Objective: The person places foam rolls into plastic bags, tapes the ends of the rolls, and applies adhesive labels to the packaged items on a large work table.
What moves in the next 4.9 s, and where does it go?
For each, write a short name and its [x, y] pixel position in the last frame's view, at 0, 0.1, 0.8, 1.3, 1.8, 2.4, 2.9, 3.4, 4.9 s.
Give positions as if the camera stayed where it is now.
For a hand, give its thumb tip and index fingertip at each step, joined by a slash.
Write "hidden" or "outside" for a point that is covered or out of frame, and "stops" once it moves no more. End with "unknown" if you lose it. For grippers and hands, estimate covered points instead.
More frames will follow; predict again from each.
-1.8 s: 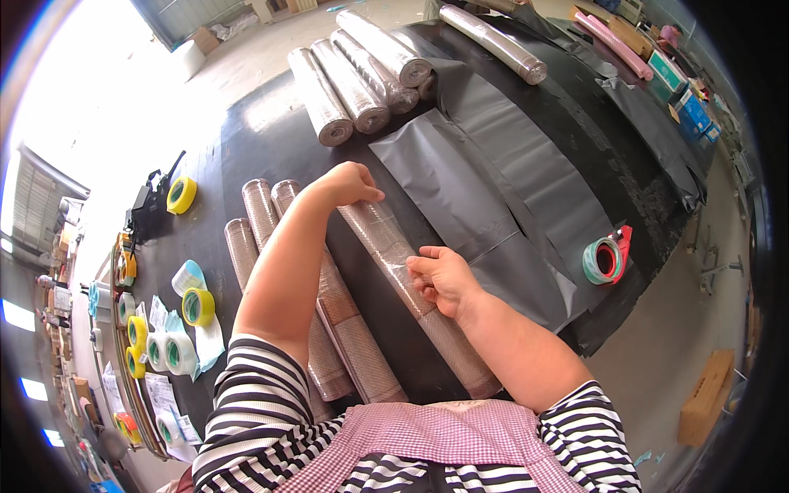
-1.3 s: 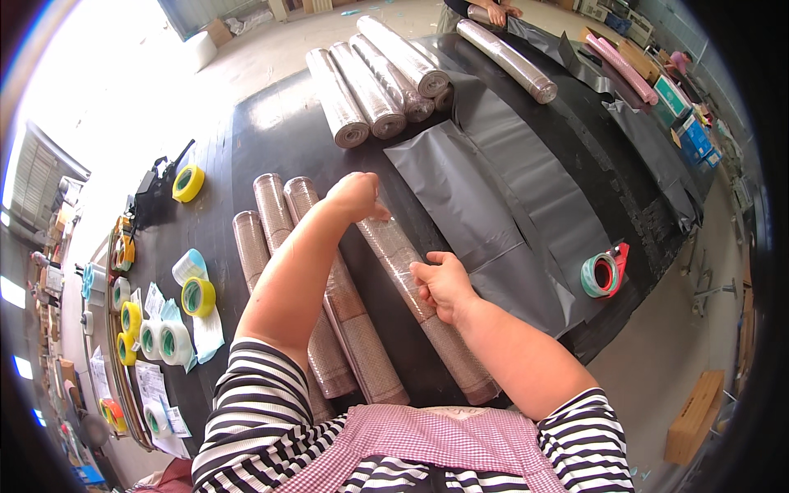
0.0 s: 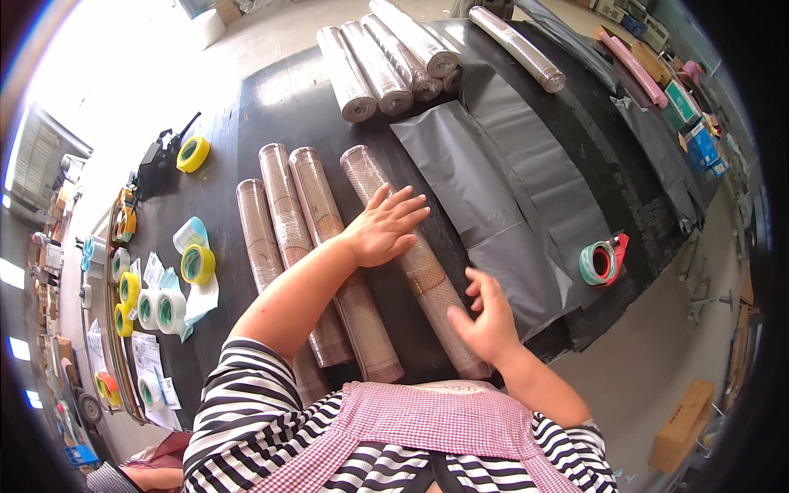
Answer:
plastic-wrapped brown roll: [415, 263] [415, 263] [419, 246] [433, 233] stops
plastic-wrapped brown roll: [335, 246] [335, 246] [341, 252] [389, 255] [394, 271] [416, 292] [528, 221] [364, 242] [341, 263]
red tape dispenser: [602, 261] [602, 261] [602, 261] [602, 261] [602, 261] [602, 261] [602, 261] [599, 268] [433, 412]
left hand: [408, 241]/[426, 210] [415, 247]/[431, 214] [389, 303]/[356, 250] [403, 288]/[376, 250] [348, 277]/[305, 241] [353, 273]/[358, 235] [436, 319]/[417, 281] [402, 276]/[365, 238] [393, 302]/[387, 289]
right hand: [451, 297]/[472, 256] [452, 329]/[477, 276] [461, 332]/[481, 299] [414, 368]/[432, 307] [432, 383]/[456, 319] [472, 402]/[488, 342] [649, 268]/[672, 242] [599, 278]/[596, 273] [444, 440]/[444, 404]

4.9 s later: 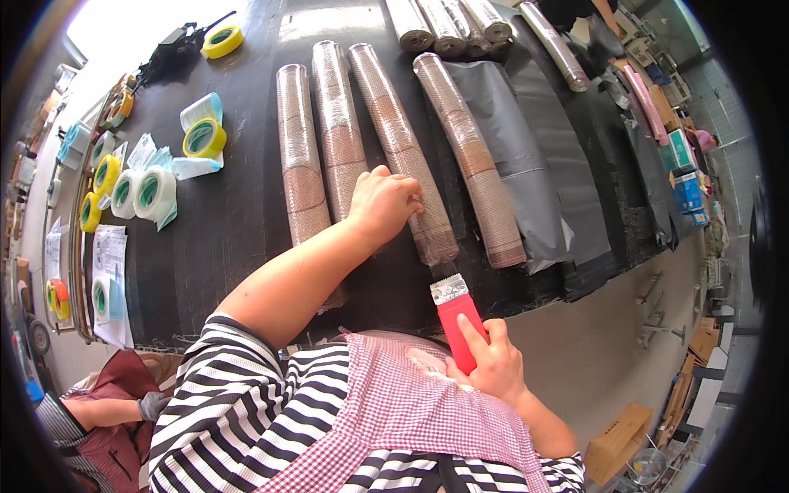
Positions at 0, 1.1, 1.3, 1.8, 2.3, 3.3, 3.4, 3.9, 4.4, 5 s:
plastic-wrapped brown roll: [398, 145] [404, 140] [397, 138] [414, 163] stops
plastic-wrapped brown roll: [343, 148] [343, 148] [343, 148] [337, 147] [493, 52] [392, 207] [402, 214] [392, 217] stops
red tape dispenser: [459, 320] [517, 321] [560, 297] [530, 274] [590, 276] [536, 325] [535, 319] [504, 327] [457, 361] [459, 365]
left hand: [419, 209]/[415, 196] [457, 268]/[460, 243] [456, 270]/[471, 250] [351, 119]/[308, 90] [433, 96]/[481, 55] [389, 210]/[411, 198] [404, 217]/[419, 206] [466, 280]/[468, 291] [421, 329]/[425, 330] [409, 242]/[402, 226]
right hand: [453, 364]/[463, 318] [523, 304]/[505, 303] [585, 283]/[547, 268] [558, 270]/[513, 264] [601, 282]/[574, 263] [575, 324]/[539, 301] [571, 316]/[536, 291] [515, 356]/[521, 324] [474, 386]/[471, 371] [452, 397]/[465, 366]

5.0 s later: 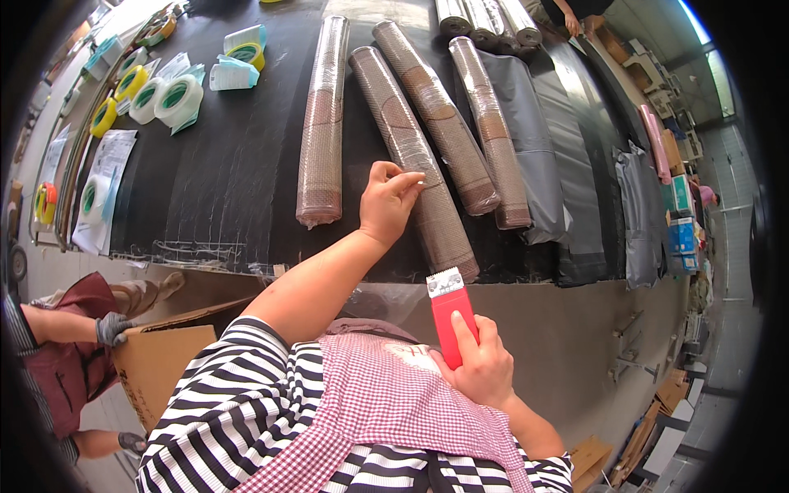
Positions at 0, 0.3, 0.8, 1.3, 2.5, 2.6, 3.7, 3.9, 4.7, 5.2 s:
plastic-wrapped brown roll: [412, 155] [423, 143] [423, 156] [414, 145] [420, 165] stops
plastic-wrapped brown roll: [323, 116] [323, 116] [323, 116] [323, 116] [322, 146] [323, 148] [361, 182] [375, 173] stops
red tape dispenser: [452, 318] [475, 306] [484, 323] [503, 370] [511, 344] [512, 344] [515, 363] [513, 381] [443, 329] [455, 377]
left hand: [420, 187]/[417, 171] [440, 164]/[439, 141] [479, 239]/[468, 224] [485, 290]/[487, 253] [316, 212]/[306, 193] [317, 214]/[307, 195] [355, 114]/[375, 111] [354, 235]/[388, 229] [428, 271]/[420, 286] [404, 235]/[395, 236]
right hand: [440, 353]/[460, 316] [464, 343]/[483, 306] [477, 359]/[489, 331] [512, 360]/[505, 349] [536, 340]/[520, 327] [536, 340]/[521, 327] [546, 368]/[531, 341] [544, 388]/[527, 357] [433, 363]/[451, 335] [449, 400]/[466, 381]

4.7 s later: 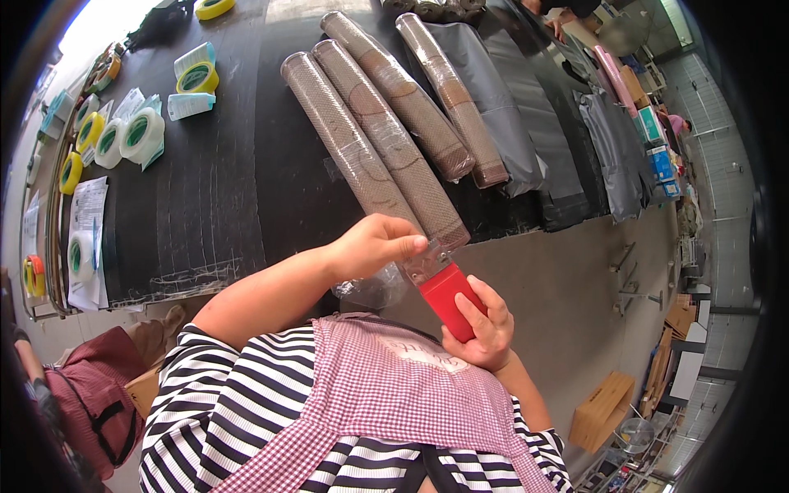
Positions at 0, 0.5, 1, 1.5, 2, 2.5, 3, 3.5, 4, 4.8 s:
plastic-wrapped brown roll: [355, 158] [355, 158] [376, 165] [380, 167] [356, 161] [334, 147] [334, 147] [327, 143] stops
red tape dispenser: [449, 293] [470, 336] [457, 319] [461, 311] [471, 342] [524, 325] [570, 267] [404, 138] [234, 43] [242, 28]
left hand: [422, 241]/[417, 257] [391, 212]/[382, 215] [406, 206]/[393, 187] [429, 276]/[434, 258] [424, 283]/[429, 259] [390, 223]/[385, 201] [388, 208]/[381, 188] [391, 171]/[350, 147] [231, 42]/[228, 49] [427, 180]/[435, 155]
right hand: [447, 328]/[458, 297] [470, 361]/[481, 338] [458, 352]/[467, 318] [457, 307]/[456, 298] [482, 336]/[474, 327] [544, 333]/[531, 315] [572, 269]/[550, 257] [416, 157]/[410, 114] [361, 253]/[348, 241] [450, 117]/[462, 107]

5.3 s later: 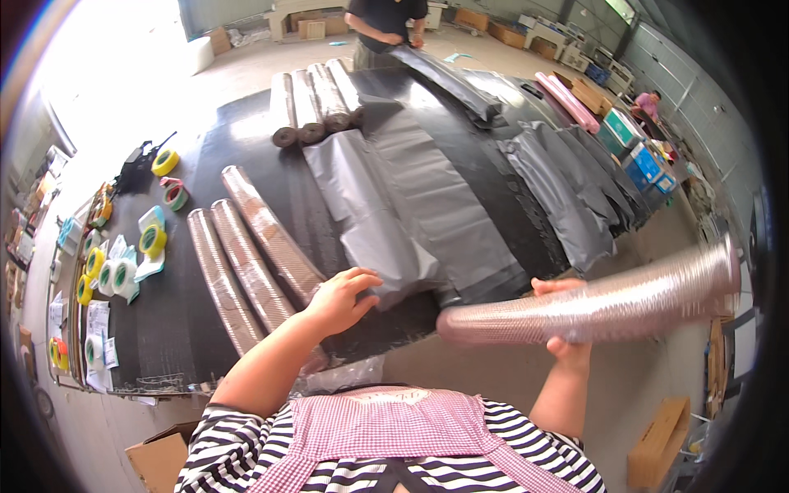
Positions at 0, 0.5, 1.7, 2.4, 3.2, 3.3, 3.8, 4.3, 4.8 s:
plastic-wrapped brown roll: [586, 311] [533, 338] [489, 278] [458, 286] hidden hidden hidden hidden hidden
gray plastic mailer bag: [438, 197] [438, 201] [409, 151] [416, 170] [467, 237] [468, 243] [478, 258] [480, 269] [470, 260]
left hand: [376, 301]/[380, 285] [470, 288]/[469, 280] [453, 200]/[456, 195] [428, 218]/[427, 215] [487, 353]/[480, 346] [488, 358]/[475, 342] [479, 359]/[469, 350] [530, 366]/[529, 358] [496, 362]/[497, 362]
right hand: [543, 344]/[555, 278] [552, 313]/[545, 296] [487, 325]/[511, 278] [470, 237]/[469, 235] [511, 358]/[501, 354] [516, 362]/[507, 360] [542, 343]/[535, 339] [532, 364]/[530, 363] [533, 367]/[534, 366]

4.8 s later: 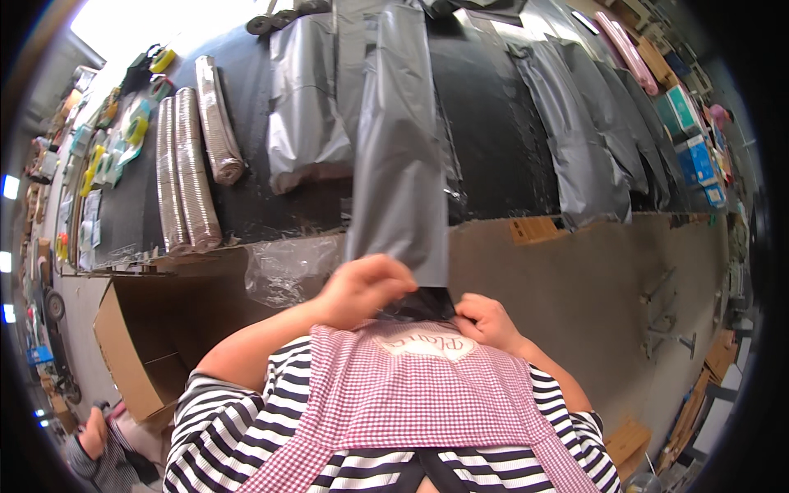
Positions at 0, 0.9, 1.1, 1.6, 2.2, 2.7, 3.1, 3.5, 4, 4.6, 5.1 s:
plastic-wrapped brown roll: [215, 118] [215, 118] [215, 118] [215, 118] [215, 118] [215, 118] [215, 118] [208, 110] [196, 87] [442, 233] [435, 247]
gray plastic mailer bag: [399, 154] [407, 148] [407, 123] [411, 149] [403, 146] [408, 152] [413, 147] [335, 100] [314, 89] stops
left hand: [388, 292]/[390, 292] [356, 225]/[360, 220] [366, 209]/[376, 205] [374, 167]/[372, 180] [349, 166]/[344, 175] [372, 177]/[365, 168] [389, 195]/[386, 166] [261, 155]/[226, 132] [212, 185]/[199, 134] [386, 199]/[388, 195] [379, 185]/[377, 181]
right hand: [456, 321]/[459, 320] [451, 204]/[438, 197] [445, 195]/[436, 195] [471, 173]/[472, 179] [456, 153]/[471, 140] [455, 166]/[470, 151] [408, 162]/[448, 119] [314, 86]/[346, 57] [243, 87]/[258, 73] [432, 347]/[481, 276] [437, 365]/[473, 305]

